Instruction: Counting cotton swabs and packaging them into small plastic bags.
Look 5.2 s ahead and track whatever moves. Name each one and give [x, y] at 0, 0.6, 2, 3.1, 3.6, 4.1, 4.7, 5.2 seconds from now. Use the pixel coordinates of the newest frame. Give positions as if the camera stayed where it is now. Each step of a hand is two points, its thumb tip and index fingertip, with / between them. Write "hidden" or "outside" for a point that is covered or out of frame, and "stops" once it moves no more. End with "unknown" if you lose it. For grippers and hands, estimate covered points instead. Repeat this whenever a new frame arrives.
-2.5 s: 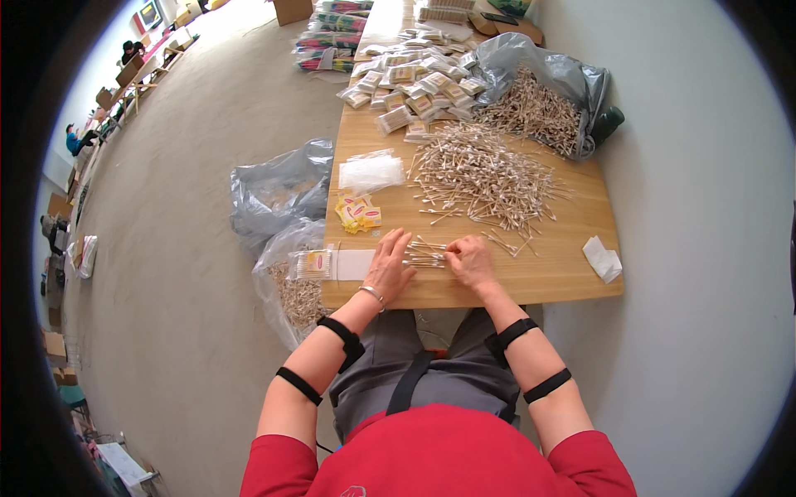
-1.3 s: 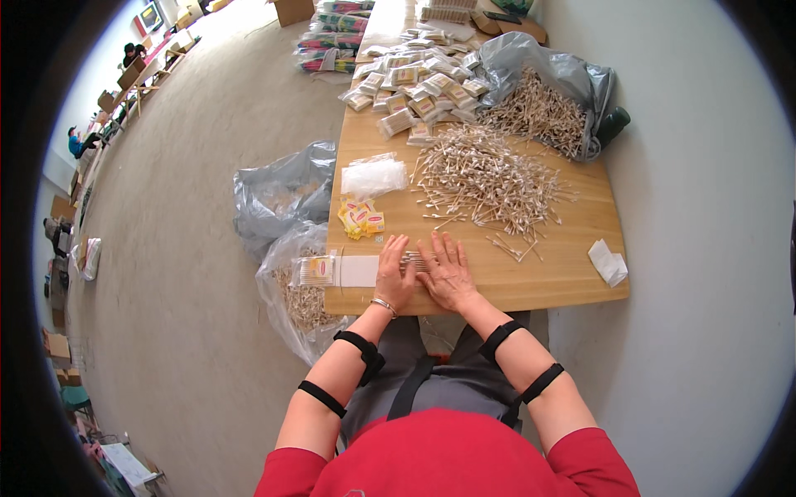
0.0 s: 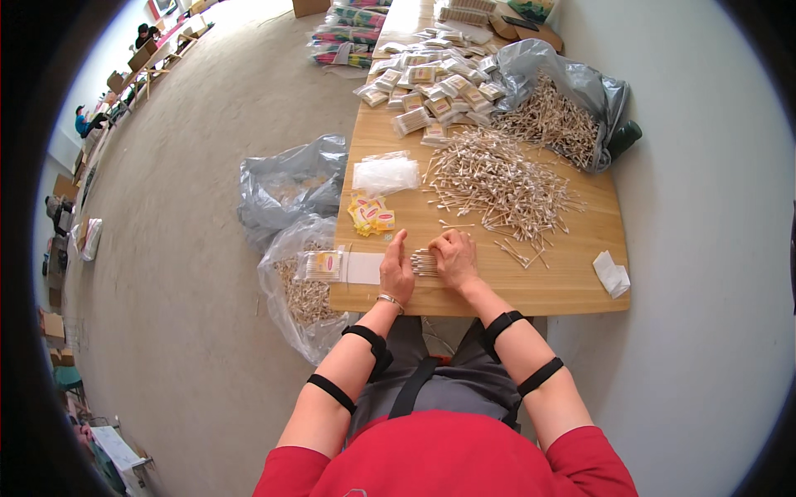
left hand: [403, 253]/[402, 231] [403, 246]/[405, 231] [390, 241]/[400, 228] [423, 307]/[418, 272] [427, 306]/[419, 269] [429, 299]/[420, 264] [415, 288]/[415, 258] [413, 284]/[414, 251]
right hand: [437, 247]/[435, 245] [435, 249]/[441, 227] [440, 253]/[451, 226] [410, 294]/[428, 246] stops

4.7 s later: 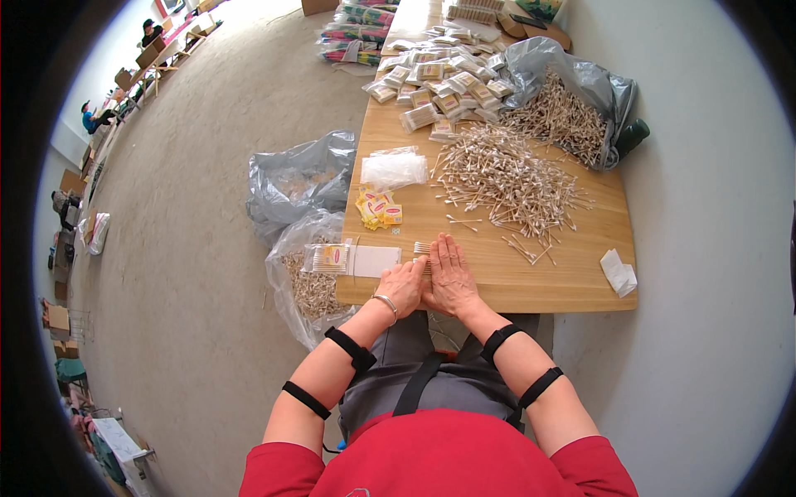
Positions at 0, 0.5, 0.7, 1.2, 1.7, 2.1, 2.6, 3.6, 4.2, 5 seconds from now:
bunch of wooden cotton swabs: [427, 255] [426, 256] [428, 256] [427, 263] [420, 262] [382, 259] [378, 260] hidden [354, 262] [353, 258]
left hand: [423, 283]/[423, 253] [420, 279]/[422, 246] [421, 276]/[422, 247] [418, 272]/[421, 242] [408, 246]/[406, 228] [365, 239]/[372, 226] [362, 240]/[368, 227] [325, 245]/[323, 244] [323, 244]/[330, 256] [319, 242]/[325, 251]

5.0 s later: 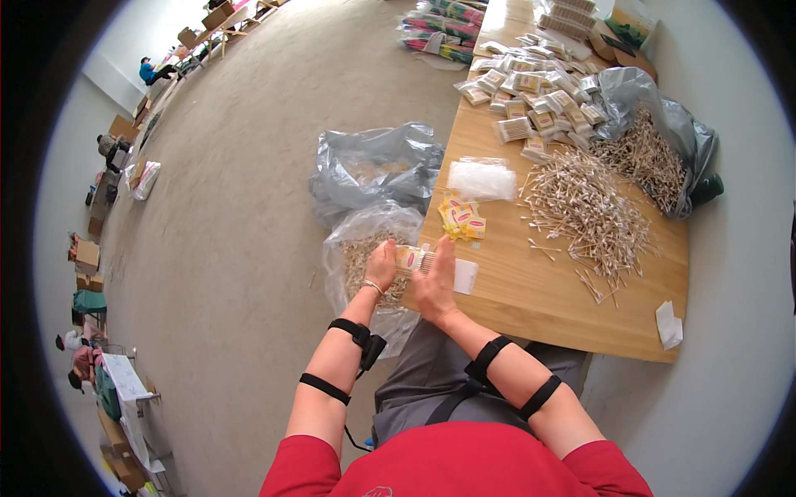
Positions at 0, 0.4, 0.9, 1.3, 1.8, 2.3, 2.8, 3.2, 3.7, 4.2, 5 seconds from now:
bunch of wooden cotton swabs: hidden hidden hidden hidden hidden hidden [523, 219] [525, 241] [525, 248] [529, 261] [531, 255]
left hand: [390, 237]/[393, 246] [380, 234]/[404, 232] [393, 244]/[404, 234] [400, 240]/[410, 237] [425, 251]/[416, 226] [513, 273]/[515, 248] [527, 230]/[527, 222] [511, 250]/[507, 248] [507, 254]/[508, 248] [511, 278]/[518, 258] [513, 265]/[514, 255]
right hand: [411, 271]/[441, 239] [424, 252]/[441, 227] [409, 253]/[425, 225] [415, 258]/[423, 227] [532, 255]/[535, 243] [559, 286]/[565, 274] [564, 283]/[578, 271] stops

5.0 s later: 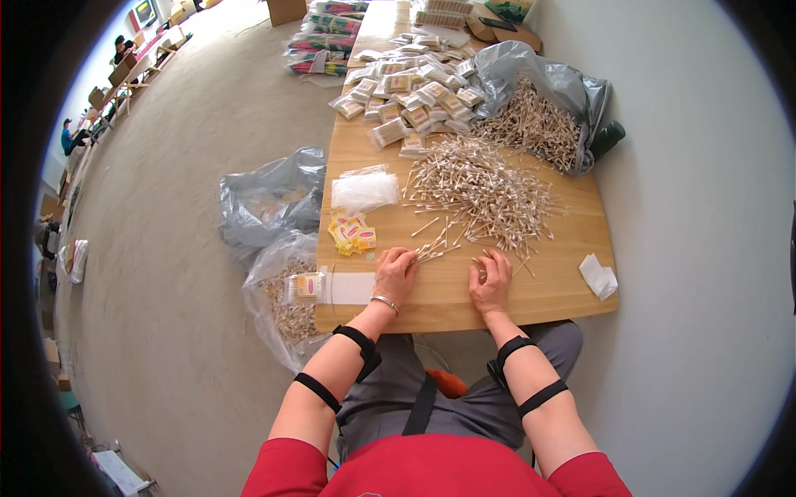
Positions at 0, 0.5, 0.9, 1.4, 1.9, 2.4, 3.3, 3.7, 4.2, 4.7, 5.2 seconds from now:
bunch of wooden cotton swabs: [432, 250] [431, 255] [433, 261] [438, 270] [431, 274] [431, 274] [410, 264] [414, 279] [424, 276] [411, 274] [413, 274]
left hand: [416, 265]/[414, 255] [415, 267]/[415, 262] [415, 266]/[416, 263] [427, 280]/[428, 280] [417, 236]/[418, 228] [426, 286]/[421, 267] [392, 258]/[392, 241] [401, 263]/[404, 245] [397, 261]/[400, 244] [393, 257]/[393, 241] [397, 257]/[401, 242]
right hand: [474, 268]/[481, 258] [455, 263]/[453, 246] [455, 270]/[452, 263] [452, 260]/[450, 256] [466, 264]/[467, 252] [466, 261]/[468, 255] [406, 281]/[424, 243] [409, 308]/[419, 271] [442, 280]/[450, 250] [425, 270]/[425, 243] [423, 272]/[423, 247]

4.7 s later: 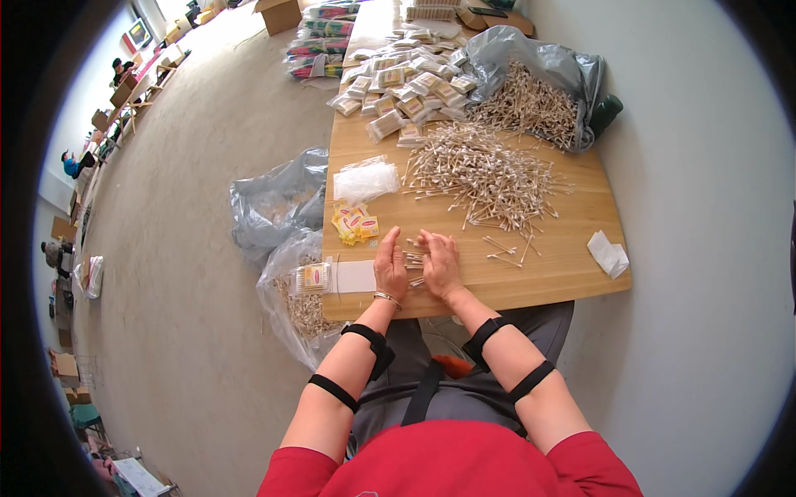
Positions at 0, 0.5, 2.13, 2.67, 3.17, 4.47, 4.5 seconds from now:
left hand: [396, 245]/[396, 229] [400, 245]/[404, 230] [429, 270]/[423, 245] [402, 254]/[396, 232] [391, 246]/[393, 229] [383, 238]/[390, 225] [383, 237]/[390, 225]
right hand: [429, 256]/[428, 230] [427, 258]/[426, 233] [496, 262]/[495, 254] [418, 246]/[419, 244] [405, 274]/[419, 234] [403, 294]/[420, 249] [402, 291]/[421, 247]

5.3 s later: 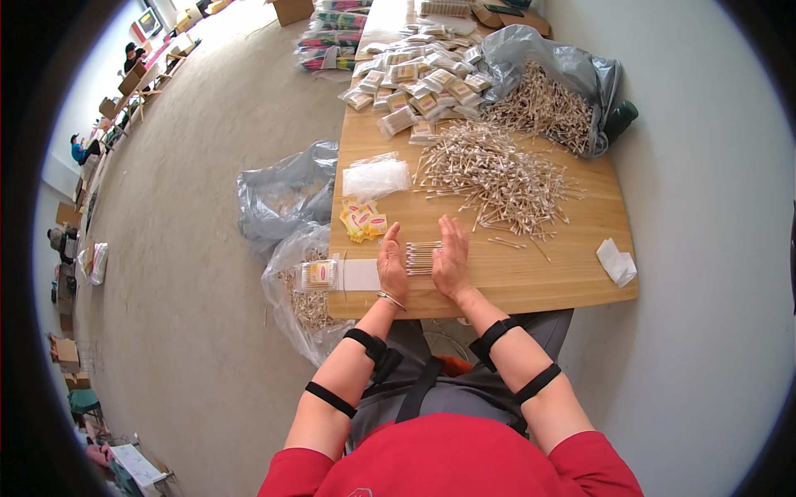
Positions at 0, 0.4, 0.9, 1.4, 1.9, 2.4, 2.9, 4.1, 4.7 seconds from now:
right hand: [438, 251]/[442, 219] [443, 245]/[447, 221] [425, 255]/[427, 229] [427, 258]/[424, 246] [426, 256]/[419, 240] [430, 253]/[432, 228] [430, 255]/[418, 237] [429, 264]/[422, 249] [429, 256]/[437, 230]

